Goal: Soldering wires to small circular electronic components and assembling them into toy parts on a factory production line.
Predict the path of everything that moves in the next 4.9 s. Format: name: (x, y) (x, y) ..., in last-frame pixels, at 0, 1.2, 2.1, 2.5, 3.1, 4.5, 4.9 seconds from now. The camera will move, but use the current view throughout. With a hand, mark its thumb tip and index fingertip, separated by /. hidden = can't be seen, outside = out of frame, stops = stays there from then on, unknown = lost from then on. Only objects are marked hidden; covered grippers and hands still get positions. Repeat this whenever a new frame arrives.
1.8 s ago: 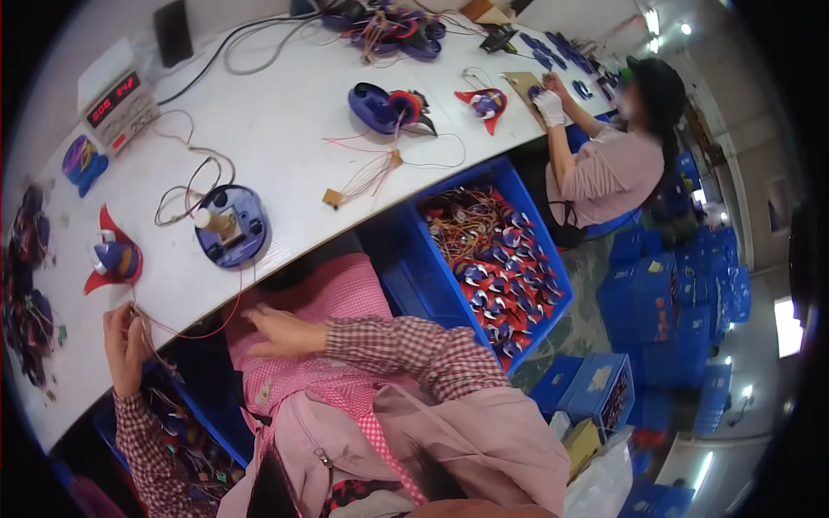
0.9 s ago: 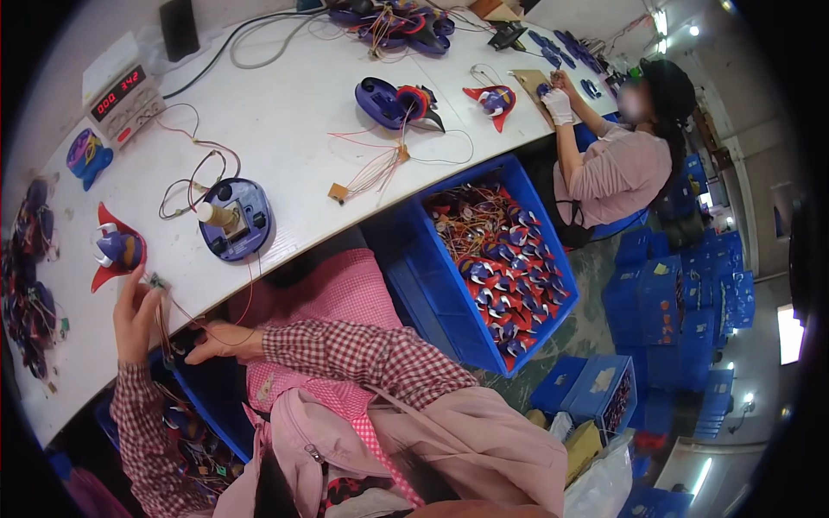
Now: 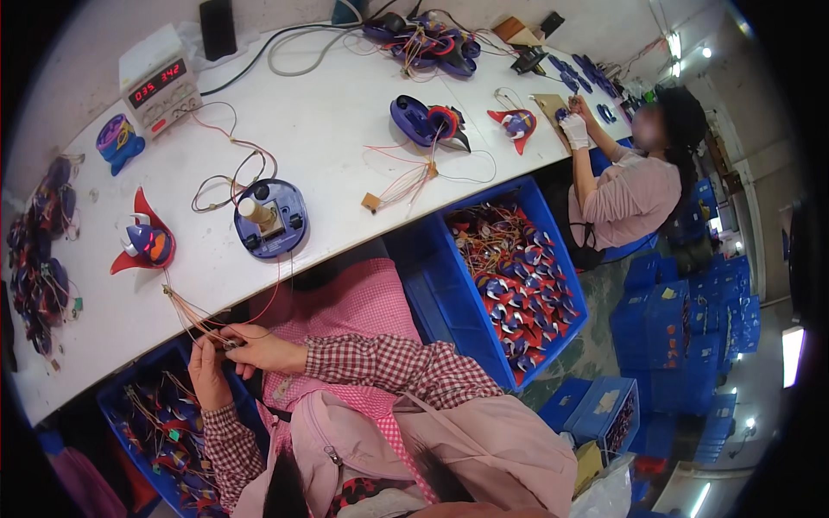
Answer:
wire harness with speaker and circuit boards: (201, 324) (205, 338) (198, 340) (196, 342) (196, 345) (186, 344) (191, 341)
left hand: (208, 344)/(215, 331) (223, 342)/(228, 335) (219, 349)/(223, 332) (215, 351)/(222, 336) (235, 348)/(231, 335) stops
right hand: (226, 356)/(219, 341) (252, 335)/(243, 332) (245, 334)/(242, 326) (246, 346)/(242, 332) (251, 348)/(235, 338) (246, 347)/(241, 341) (243, 351)/(239, 345)

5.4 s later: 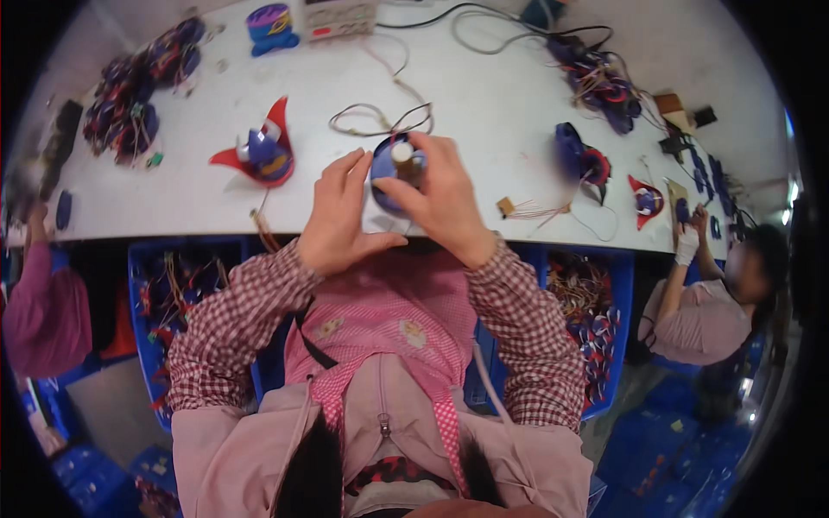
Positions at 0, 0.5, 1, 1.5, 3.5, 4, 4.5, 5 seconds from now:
purple horned toy head with red cape: (264, 153) (264, 153) (264, 153) (269, 159) (84, 232) (99, 182) stops
round purple toy base: (396, 175) (416, 156) (417, 164) (417, 164) (93, 241) (98, 193) hidden hidden
wired power test plug with white-capped handle: (407, 158) (394, 170) (511, 149) (505, 144) stops
left hand: (386, 227)/(366, 160) (409, 201)/(395, 133) (390, 234)/(367, 168) (295, 189)/(256, 156) (86, 221)/(83, 213) (75, 184)/(91, 181) (286, 141)/(291, 121) (590, 187)/(595, 152)
right hand: (394, 179)/(416, 137) (381, 170)/(395, 158) (509, 127)/(516, 130) (282, 260)/(283, 230) (283, 223)/(283, 193) (274, 231)/(277, 201) (349, 280)/(359, 259) (520, 315)/(523, 314)

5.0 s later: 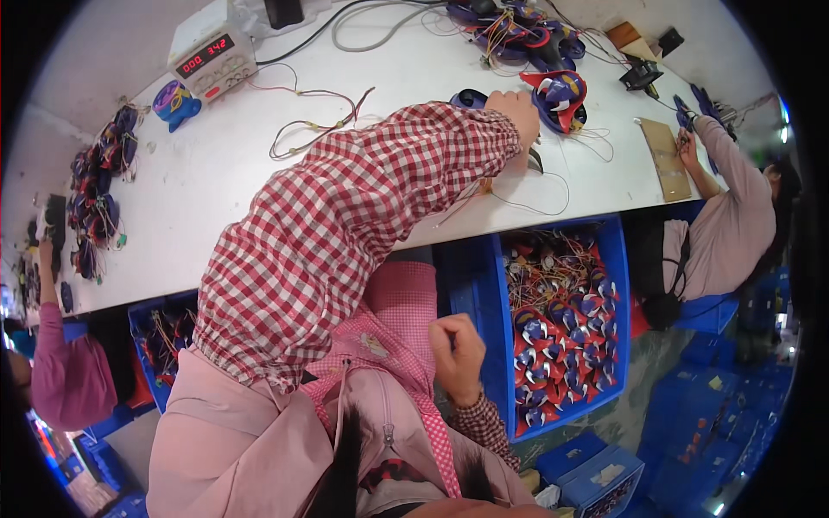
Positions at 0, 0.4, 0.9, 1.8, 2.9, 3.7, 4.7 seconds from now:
wired power test plug with white-capped handle: (365, 146) (365, 146) (365, 146) (365, 146) (369, 128) (301, 199) (298, 211)
purple horned toy head with red cape: (525, 140) (537, 111) (407, 221) (128, 283) (169, 191) (168, 199) (168, 199)
round purple toy base: (470, 101) (470, 101) (462, 130) (334, 212) (329, 197) (324, 198) (319, 202)
wire harness with speaker and circuit boards: (477, 192) (467, 185) (415, 234) hidden (186, 251) stops
left hand: (523, 156)/(522, 113) (525, 154)/(504, 103) (417, 266)/(415, 204) (159, 310)/(126, 268) (187, 203)/(158, 195) (299, 181)/(302, 168) (301, 179)/(303, 172)
right hand: (439, 325)/(442, 324) (607, 238)/(602, 228) (482, 106)/(493, 98) (358, 170)/(359, 173) (366, 118)/(373, 115) (308, 208)/(305, 190) (305, 211)/(304, 202)

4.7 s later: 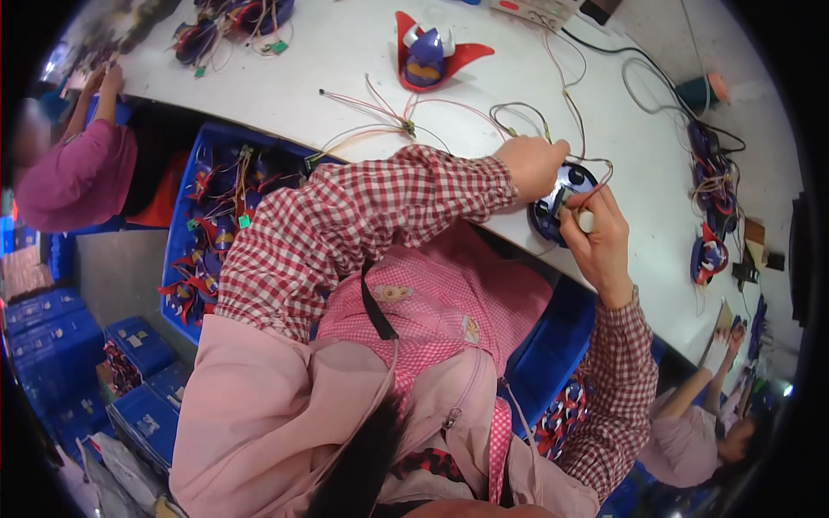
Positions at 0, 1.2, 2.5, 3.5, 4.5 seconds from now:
wire harness with speaker and circuit boards: (389, 126) (405, 145) (434, 177) stops
left hand: (555, 167)/(556, 159) (406, 132)/(412, 121) (395, 208)/(405, 210) (429, 226)/(426, 236) (434, 224)/(433, 234)
right hand: (571, 211)/(578, 205) (421, 289)/(434, 257) (437, 245)/(429, 246) (437, 245)/(446, 237) unknown

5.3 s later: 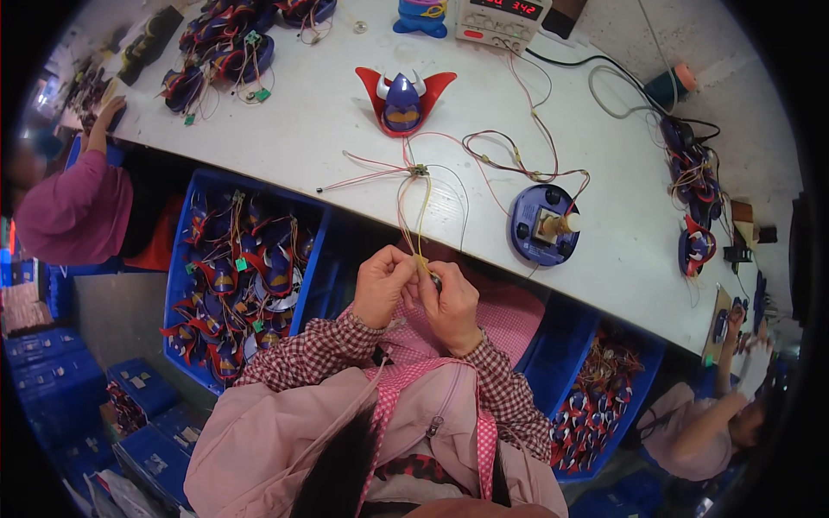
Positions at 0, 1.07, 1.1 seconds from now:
wire harness with speaker and circuit boards: (414, 210) (403, 182) (403, 182)
left hand: (412, 260)/(412, 267) (534, 260)/(553, 180) (536, 261)/(553, 180)
right hand: (424, 276)/(431, 267) (549, 224)/(567, 210) (548, 220)/(565, 207)

